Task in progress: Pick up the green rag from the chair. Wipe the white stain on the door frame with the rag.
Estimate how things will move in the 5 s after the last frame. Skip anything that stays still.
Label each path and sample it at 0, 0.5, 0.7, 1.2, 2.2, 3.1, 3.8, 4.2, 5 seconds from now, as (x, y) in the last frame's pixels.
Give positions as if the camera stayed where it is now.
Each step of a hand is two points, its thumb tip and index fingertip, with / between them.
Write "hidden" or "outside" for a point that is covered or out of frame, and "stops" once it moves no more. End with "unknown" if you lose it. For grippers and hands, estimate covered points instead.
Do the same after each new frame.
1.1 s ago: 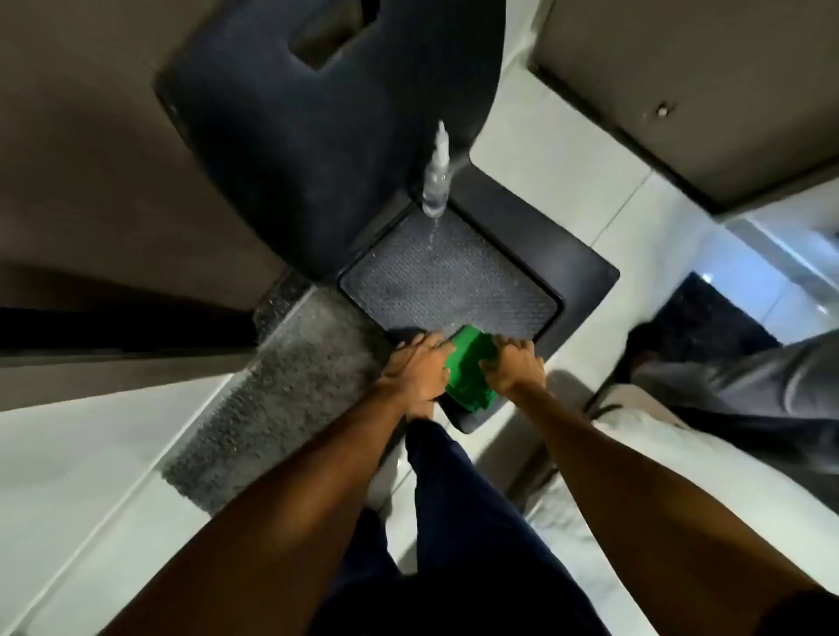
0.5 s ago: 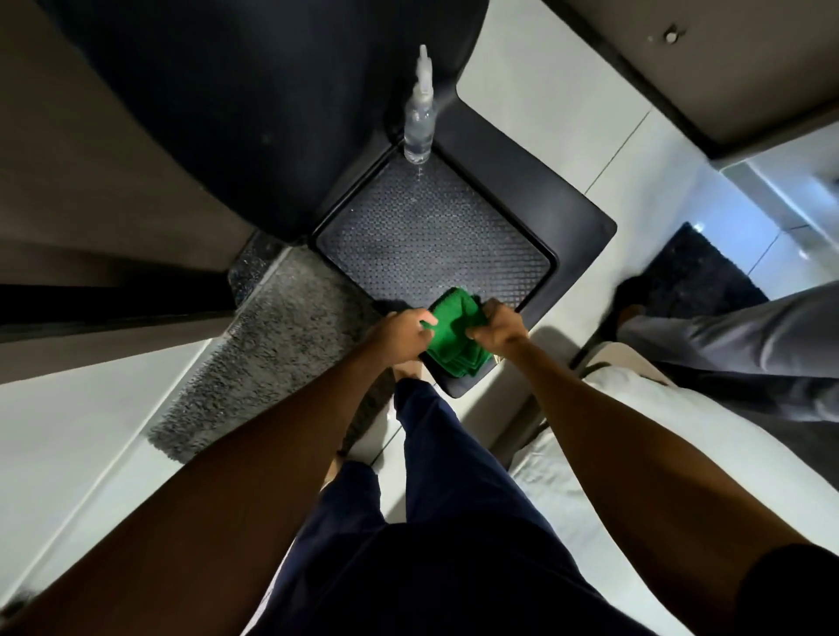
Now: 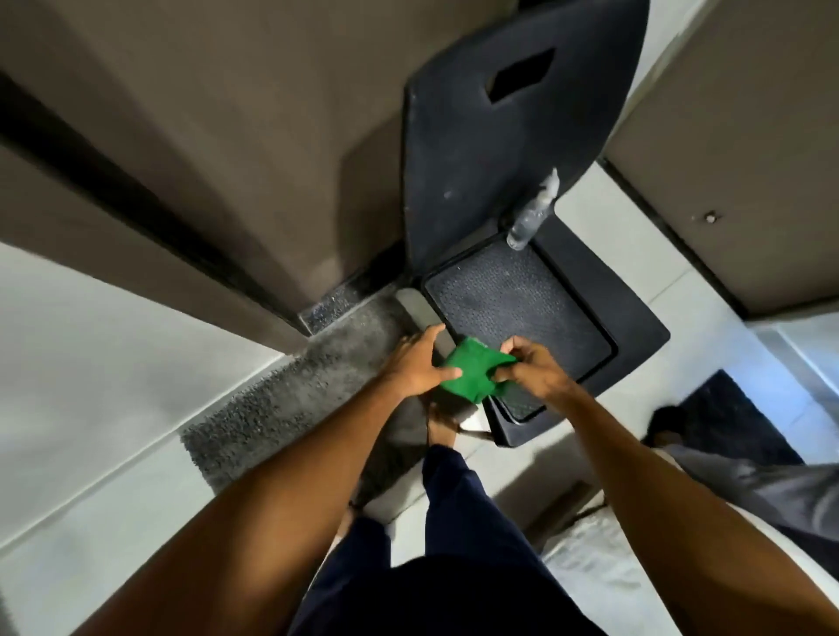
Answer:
green rag: (477, 370) (208, 293) outside hidden hidden hidden hidden hidden hidden
left hand: (458, 372)/(443, 328) (184, 279)/(182, 246) unknown
right hand: (502, 383)/(505, 361) (183, 283)/(212, 258) outside unknown

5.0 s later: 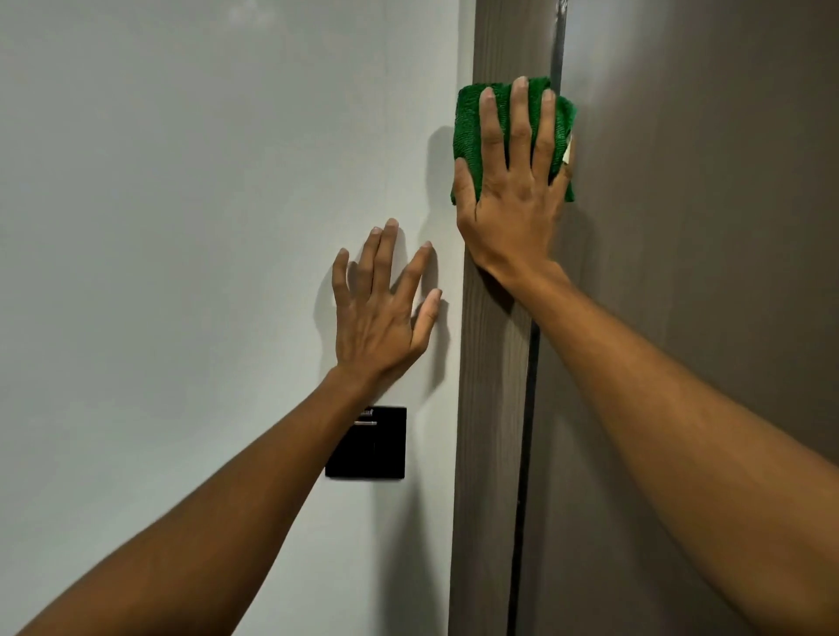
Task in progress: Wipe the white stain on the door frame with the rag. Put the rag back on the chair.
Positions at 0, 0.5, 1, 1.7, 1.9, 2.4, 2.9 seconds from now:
green rag: (513, 142) (504, 307) (497, 435) (519, 512) (571, 605) outside outside
left hand: (434, 292)/(419, 241) (420, 383)/(408, 333) (414, 391)/(407, 344) (496, 525)/(477, 492) (550, 612)/(542, 577) outside outside
right hand: (463, 161)/(496, 98) (460, 321)/(491, 274) (450, 442)/(486, 400) (511, 515)/(547, 510) (561, 621)/(591, 586) outside outside

